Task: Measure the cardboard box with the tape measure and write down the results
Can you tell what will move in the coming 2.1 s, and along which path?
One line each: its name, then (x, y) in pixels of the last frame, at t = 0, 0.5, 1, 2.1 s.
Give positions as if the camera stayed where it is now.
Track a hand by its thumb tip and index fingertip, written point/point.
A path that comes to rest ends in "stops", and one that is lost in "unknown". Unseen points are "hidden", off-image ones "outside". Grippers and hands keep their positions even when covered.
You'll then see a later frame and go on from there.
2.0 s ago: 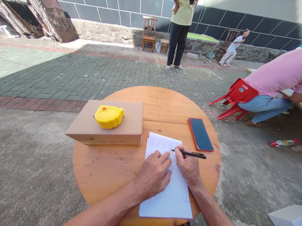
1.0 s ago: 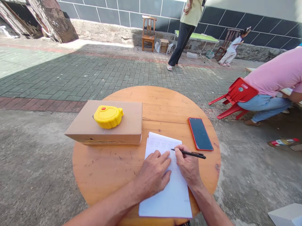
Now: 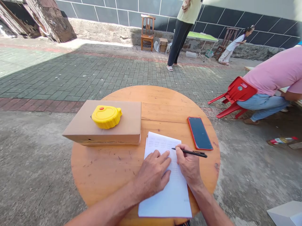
black pen: (191, 153) (193, 153) (187, 159) (181, 159)
left hand: (168, 171)/(170, 165) (168, 171)/(171, 165) (168, 171)/(170, 167) (150, 195)/(149, 171)
right hand: (177, 147)/(175, 149) (179, 148)/(177, 150) (183, 151)/(178, 141) (191, 174)/(184, 161)

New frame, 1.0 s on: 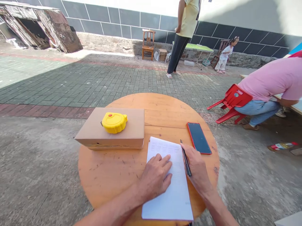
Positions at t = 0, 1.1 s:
left hand: (169, 174)/(171, 170) (153, 198)/(151, 175)
right hand: (183, 155)/(178, 145) (192, 177)/(184, 164)

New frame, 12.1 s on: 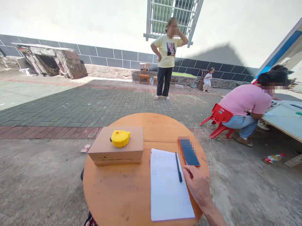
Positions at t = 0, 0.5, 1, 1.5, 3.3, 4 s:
yellow tape measure: (120, 138) (120, 138) (118, 136) (167, 165) (151, 181) (164, 155)
cardboard box: (118, 148) (118, 148) (113, 150) (117, 175) (119, 180) (119, 180)
right hand: (186, 168)/(183, 168) (160, 163)/(161, 160) (113, 144)/(118, 132) (170, 165)/(163, 158) (146, 185)/(152, 170) (158, 159)/(160, 159)

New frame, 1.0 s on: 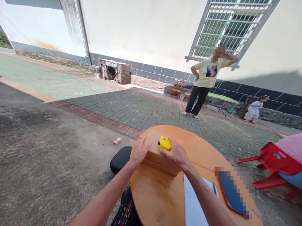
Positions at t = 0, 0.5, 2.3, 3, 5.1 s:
yellow tape measure: (165, 144) (221, 195) (217, 204) (222, 183) outside
cardboard box: (159, 154) (162, 179) (166, 186) stops
left hand: (151, 143)/(148, 137) (140, 184)/(134, 168) (133, 159)/(131, 166) (145, 152)/(142, 156) (171, 158)/(167, 160)
right hand: (163, 149)/(166, 140) (230, 196)/(216, 185) (213, 204)/(207, 192) (220, 184)/(214, 185) outside

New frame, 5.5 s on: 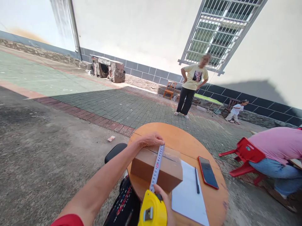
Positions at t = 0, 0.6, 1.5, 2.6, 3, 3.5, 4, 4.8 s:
yellow tape measure: (153, 210) (167, 220) (184, 191) (162, 165) (161, 172) (161, 172) (171, 195) outside
cardboard box: (157, 166) (158, 168) (156, 148) (157, 150) stops
left hand: (164, 144)/(158, 146) (159, 156)/(163, 155) (160, 136)/(160, 133) (156, 138)/(153, 139) (156, 139)/(153, 140) (155, 138)/(153, 140) (156, 132)/(157, 133) (161, 187)/(161, 184)
right hand: (158, 204)/(151, 188) (169, 196)/(157, 196) (181, 192)/(175, 171) (157, 167)/(157, 160) (158, 176)/(157, 163) (156, 177)/(155, 166) (163, 216)/(164, 178) outside/(165, 213)

